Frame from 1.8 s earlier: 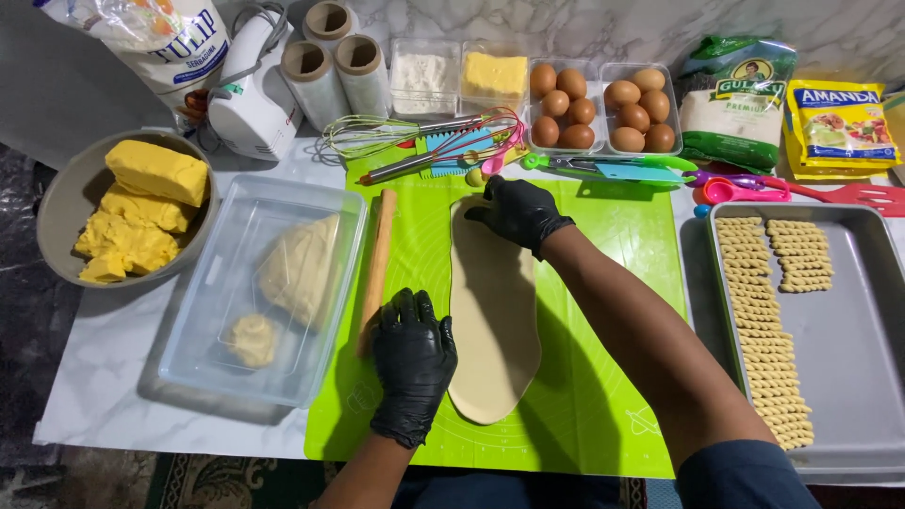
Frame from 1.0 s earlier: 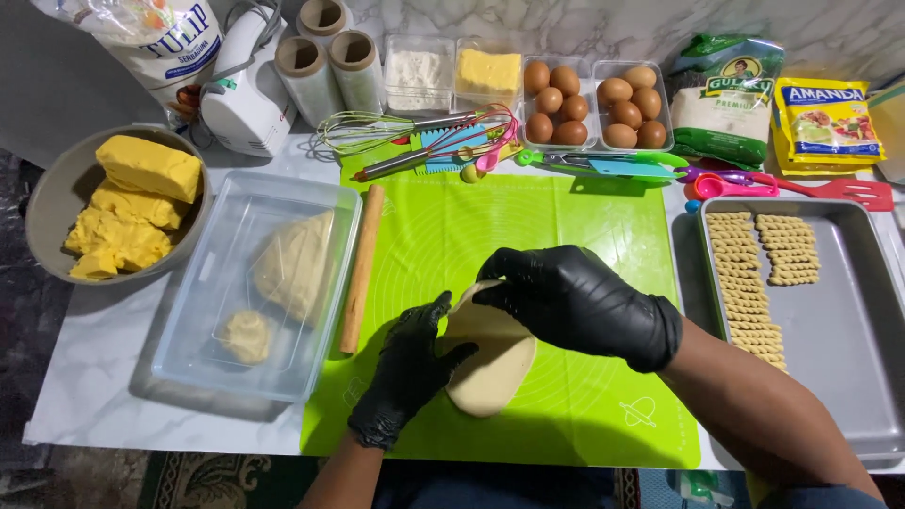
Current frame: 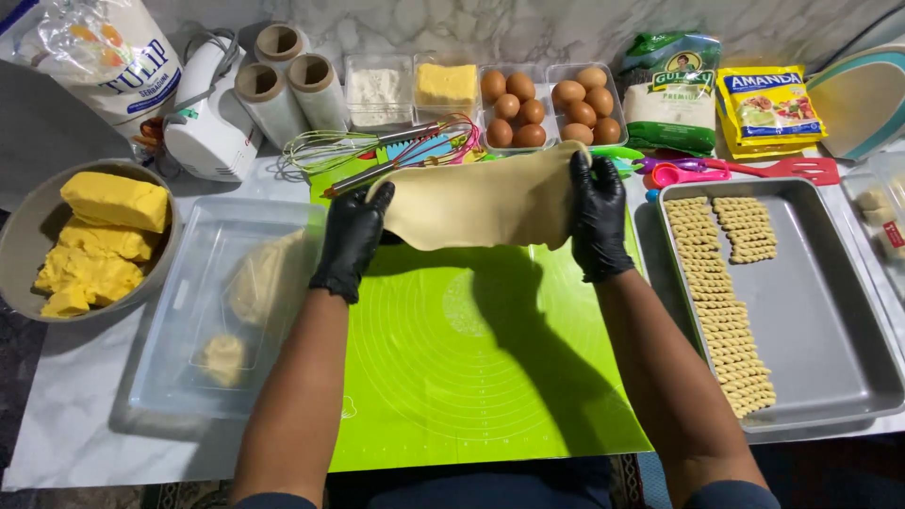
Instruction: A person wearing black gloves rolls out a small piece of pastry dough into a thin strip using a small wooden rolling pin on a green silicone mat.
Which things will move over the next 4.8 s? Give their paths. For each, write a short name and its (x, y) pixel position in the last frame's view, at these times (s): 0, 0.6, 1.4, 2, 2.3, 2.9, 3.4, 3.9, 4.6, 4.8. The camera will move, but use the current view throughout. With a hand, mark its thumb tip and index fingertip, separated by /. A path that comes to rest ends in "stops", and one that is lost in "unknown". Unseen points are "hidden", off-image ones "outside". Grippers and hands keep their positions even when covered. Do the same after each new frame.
flat sheet of pastry dough: (481, 202) (469, 210) (475, 217) (463, 217) (459, 216) stops
small wooden rolling pin: (339, 279) (339, 279) (339, 279) (339, 279) (339, 279) (355, 281) (468, 226) (470, 227) (476, 246) (475, 250)
green silicone tongs: (591, 156) (591, 156) (591, 156) (591, 156) (591, 156) (591, 156) (591, 156) (577, 160) (563, 182) (563, 182)
left hand: (395, 178)/(395, 192) (389, 188)/(380, 197) (440, 186)/(426, 185) (461, 220)/(455, 206) (412, 246)/(411, 220) (360, 283)/(348, 287) (444, 240)/(447, 221) (467, 192)/(457, 183) (472, 236)/(471, 197) (473, 244)/(469, 203)
right hand: (576, 153)/(578, 162) (551, 165)/(553, 174) (531, 202)/(544, 196) (532, 234)/(551, 196) (535, 238)/(542, 217) (494, 237)/(487, 220) (509, 234)/(502, 218) (502, 179)/(505, 154) (503, 224)/(499, 186) (505, 232)/(500, 193)

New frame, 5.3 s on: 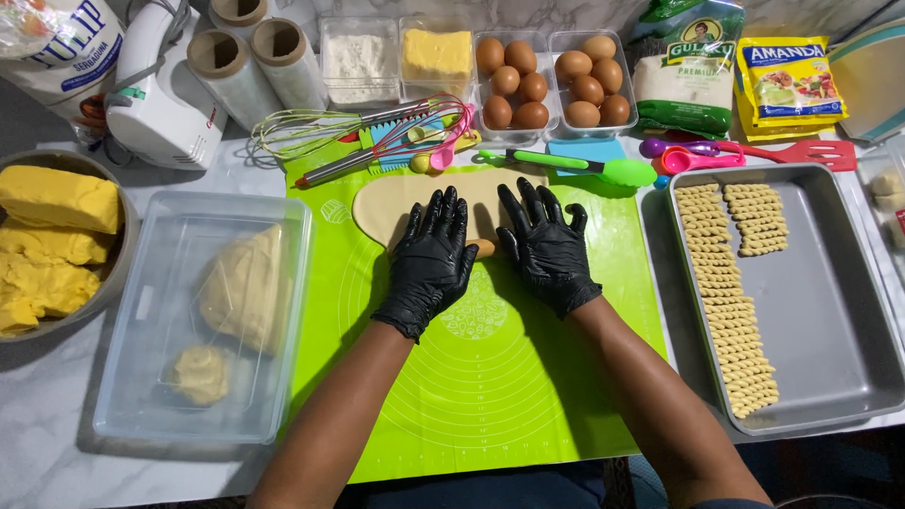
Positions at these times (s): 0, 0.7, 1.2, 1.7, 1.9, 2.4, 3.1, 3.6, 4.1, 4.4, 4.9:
small wooden rolling pin: (474, 249) (474, 289) (451, 228) (433, 211) (434, 220) (432, 222) (422, 182) (427, 234) (426, 230) (423, 196) (417, 176)
left hand: (473, 247)/(462, 202) (470, 323)/(473, 278) (406, 245)/(422, 220) (415, 191)/(405, 168) (419, 217)/(397, 178) (418, 214)/(392, 175) (388, 122)/(352, 85) (407, 246)/(371, 209) (422, 259)/(387, 219) (407, 197)/(376, 158) (398, 156)/(372, 115)
right hand: (504, 233)/(501, 191) (526, 305)/(519, 267) (495, 242)/(486, 222) (457, 208)/(465, 172) (456, 234)/(464, 187) (457, 229)/(466, 185) (441, 154)/(456, 100) (464, 259)/(461, 215) (459, 240)/(459, 200) (454, 215)/(456, 173) (463, 190)/(455, 163)

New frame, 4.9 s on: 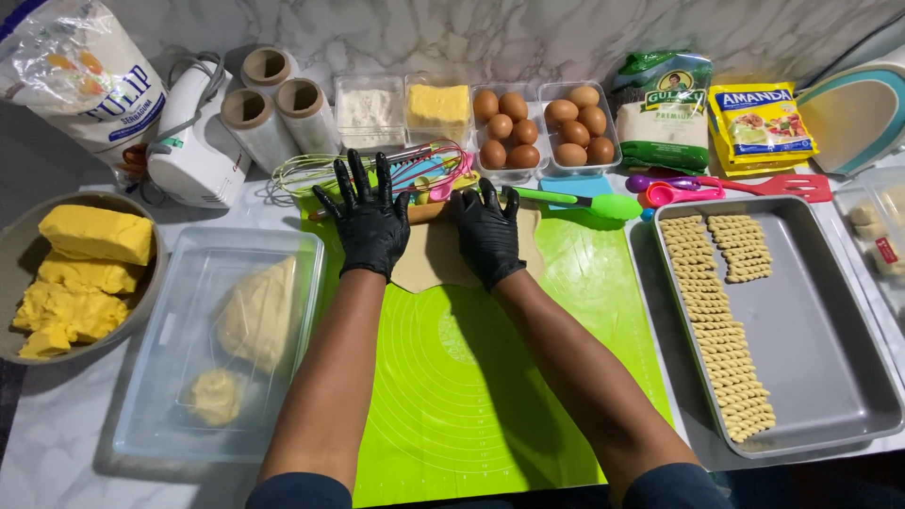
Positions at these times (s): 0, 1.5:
small wooden rolling pin: (423, 212) (518, 230)
left hand: (406, 195)/(383, 159) (488, 252)/(484, 219)
right hand: (466, 225)/(458, 201) (565, 242)/(556, 225)

